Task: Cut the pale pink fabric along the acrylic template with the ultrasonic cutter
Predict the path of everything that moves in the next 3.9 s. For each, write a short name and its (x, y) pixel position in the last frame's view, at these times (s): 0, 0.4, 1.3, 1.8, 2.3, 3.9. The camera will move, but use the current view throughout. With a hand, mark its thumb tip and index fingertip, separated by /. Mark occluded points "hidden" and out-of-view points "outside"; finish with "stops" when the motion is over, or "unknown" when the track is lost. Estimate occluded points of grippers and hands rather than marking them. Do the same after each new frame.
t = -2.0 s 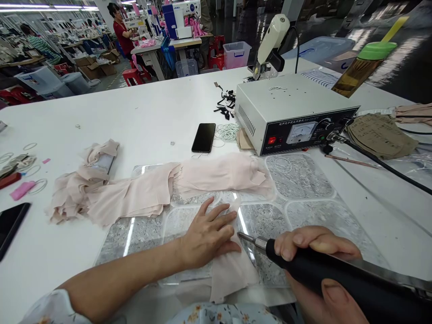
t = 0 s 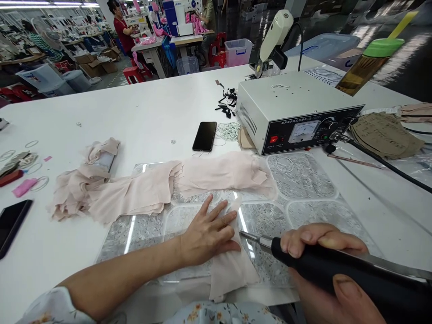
black handheld ultrasonic cutter: (339, 272) (314, 273) (330, 274) (345, 272) (343, 266) outside
right hand: (342, 268)/(330, 251) (334, 271)/(319, 256) (324, 265)/(318, 257) (315, 256)/(312, 249) (311, 248)/(308, 239) (413, 294)/(404, 277)

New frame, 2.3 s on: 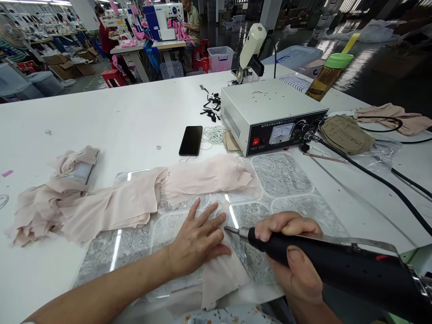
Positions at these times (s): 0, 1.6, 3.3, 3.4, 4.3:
black handheld ultrasonic cutter: (314, 258) (383, 295) (293, 318) stops
pale pink fabric piece: hidden (227, 289) outside outside (69, 314)
right hand: (291, 244)/(288, 236) (375, 274)/(367, 259) unknown

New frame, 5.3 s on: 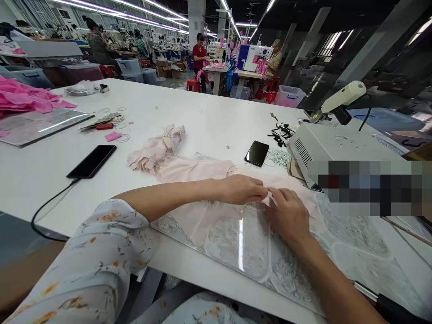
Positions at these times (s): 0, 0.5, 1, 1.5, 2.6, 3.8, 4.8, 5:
black handheld ultrasonic cutter: (398, 312) (398, 312) (398, 312) (398, 312) outside outside outside outside
pale pink fabric piece: (271, 193) (272, 235) (256, 242) (262, 242) (241, 243) (246, 241) (253, 238) (252, 238)
left hand: (260, 198)/(257, 202) (244, 231)/(239, 235) (227, 295)/(223, 292) (251, 249)/(261, 247) (291, 252)/(302, 254) (303, 261)/(317, 269) (302, 260)/(314, 266) (302, 260)/(313, 265)
right hand: (272, 199)/(268, 189) (308, 256)/(287, 230) (315, 264)/(290, 237) (315, 264)/(294, 241) outside outside outside outside

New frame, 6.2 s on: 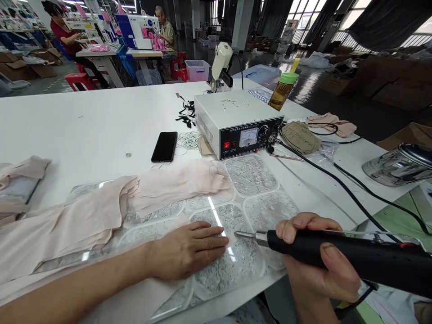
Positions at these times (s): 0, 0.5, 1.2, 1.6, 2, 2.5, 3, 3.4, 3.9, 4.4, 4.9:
black handheld ultrasonic cutter: (334, 252) (336, 256) (332, 261) (331, 260) (310, 256) (311, 257) (313, 266) (315, 265) (324, 258) (368, 248) (372, 241)
pale pink fabric piece: (145, 293) (143, 295) (137, 296) (138, 296) (136, 298) (137, 297) (139, 297) (136, 299) (148, 301) (154, 279) (166, 260)
left hand: (215, 259)/(228, 253) (215, 261)/(227, 253) (205, 262)/(218, 255) (205, 263)/(217, 255) (205, 261)/(216, 255) (204, 260)/(217, 254) (204, 262)/(217, 256) (202, 262)/(217, 255) (205, 260)/(211, 250) (214, 249)/(227, 237) (212, 248)/(230, 240)
right hand: (327, 246)/(312, 230) (332, 253)/(319, 235) (326, 252)/(313, 237) (326, 252)/(311, 234) (299, 250)/(288, 233) (305, 250)/(293, 235) (305, 259)/(294, 246) (316, 261)/(307, 243) (311, 247)/(310, 234) (316, 229)/(311, 219) (318, 221)/(312, 212)

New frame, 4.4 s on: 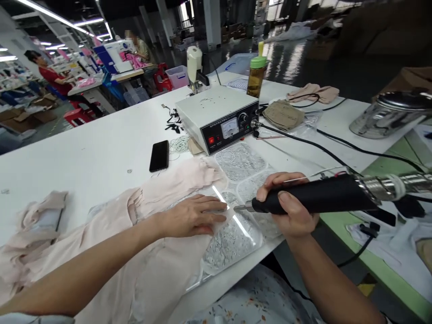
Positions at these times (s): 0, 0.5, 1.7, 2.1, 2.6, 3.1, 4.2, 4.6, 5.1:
black handheld ultrasonic cutter: (317, 196) (321, 190) (310, 189) (303, 192) (292, 197) (276, 211) (265, 214) (262, 216) (257, 220)
pale pink fabric piece: (165, 265) (173, 249) (174, 252) (176, 251) (177, 259) (178, 260) (173, 263) (174, 265) (173, 267)
left hand: (214, 233)/(224, 221) (212, 233)/(228, 223) (211, 235)/(213, 228) (210, 236)/(213, 232) (212, 237)/(210, 237) stops
right hand: (279, 192)/(276, 185) (281, 186)/(277, 180) (280, 187)/(276, 178) (281, 188)/(277, 179) (284, 194)/(275, 181) (274, 209)/(266, 195) (261, 211)/(256, 202) (258, 212)/(253, 204) (255, 218)/(250, 208)

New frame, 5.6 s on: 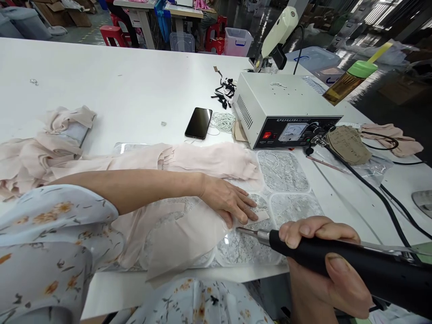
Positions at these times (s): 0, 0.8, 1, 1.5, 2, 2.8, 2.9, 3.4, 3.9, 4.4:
black handheld ultrasonic cutter: (336, 259) (386, 281) (398, 284) (417, 294) (400, 282) (376, 256) (375, 253) (364, 242) (359, 238) (349, 229)
pale pink fabric piece: (188, 238) (193, 236) (187, 248) (216, 245) (225, 240) (229, 242) (228, 241) (226, 242) (228, 240) (226, 243)
left hand: (236, 235)/(235, 228) (234, 223)/(245, 223) (233, 237)/(241, 230) (229, 246)/(238, 229) (229, 235)/(243, 220) (242, 228)/(245, 225) (241, 225)/(241, 226) (238, 224)/(240, 225) stops
right hand: (333, 254)/(324, 238) (394, 286)/(381, 261) (393, 279)/(388, 256) (407, 283)/(406, 266) (371, 263)/(368, 246) (347, 234)/(345, 222) (344, 232)/(340, 221) (347, 230)/(337, 216) (357, 231)/(353, 219) (348, 225)/(345, 215)

